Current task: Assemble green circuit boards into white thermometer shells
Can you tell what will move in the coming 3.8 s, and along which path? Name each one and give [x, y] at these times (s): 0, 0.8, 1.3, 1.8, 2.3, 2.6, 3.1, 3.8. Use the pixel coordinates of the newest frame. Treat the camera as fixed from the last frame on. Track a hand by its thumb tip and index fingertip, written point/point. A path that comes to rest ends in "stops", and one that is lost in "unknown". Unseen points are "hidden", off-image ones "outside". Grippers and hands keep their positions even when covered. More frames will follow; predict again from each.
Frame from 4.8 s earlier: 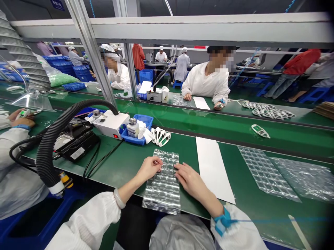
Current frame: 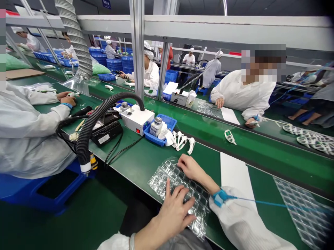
clear plastic sheet of display lenses: [179, 197] [182, 194] [184, 194] [186, 193] stops
right hand: [177, 163]/[179, 167] [202, 173]/[204, 174] unknown

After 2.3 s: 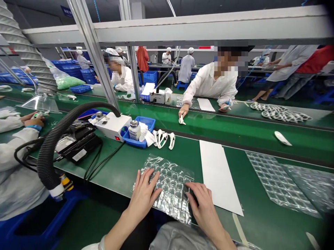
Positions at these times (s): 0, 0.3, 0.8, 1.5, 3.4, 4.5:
clear plastic sheet of display lenses: [164, 187] [165, 188] [167, 186] [166, 187] [157, 186] [157, 186]
white thermometer body with green circuit board: [172, 140] [172, 140] [172, 140] [172, 140] [176, 192] [165, 182]
left hand: [159, 187]/[160, 173] [160, 188]/[161, 174] [156, 184]/[155, 172] [157, 191]/[163, 178] [180, 207]/[180, 190] [165, 188]/[167, 188]
right hand: [189, 194]/[185, 186] [190, 188]/[184, 187] [193, 192]/[185, 188] [193, 191]/[179, 184] [179, 189]/[178, 189] [174, 154]/[175, 156]

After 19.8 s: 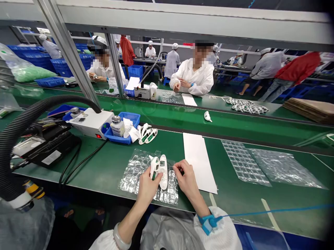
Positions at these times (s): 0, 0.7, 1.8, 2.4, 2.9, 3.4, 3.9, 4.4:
white thermometer body with green circuit board: [154, 168] [154, 169] [154, 173] [152, 178] [136, 190] [51, 242] outside [11, 247]
white thermometer front shell with window: [163, 172] [163, 172] [165, 177] [163, 181] [149, 191] [80, 227] [27, 235] [26, 231]
left hand: [162, 172]/[160, 170] [161, 172]/[159, 170] [163, 176]/[162, 176] [162, 181]/[160, 181] [146, 192]/[146, 190] [32, 237]/[66, 226] outside/[30, 243] outside/[29, 234]
right hand: [176, 167]/[175, 170] [176, 166]/[174, 170] [171, 163]/[171, 168] [169, 168]/[169, 173] [146, 187]/[150, 184] [77, 216]/[79, 217] [26, 216]/[27, 231] [23, 214]/[25, 226]

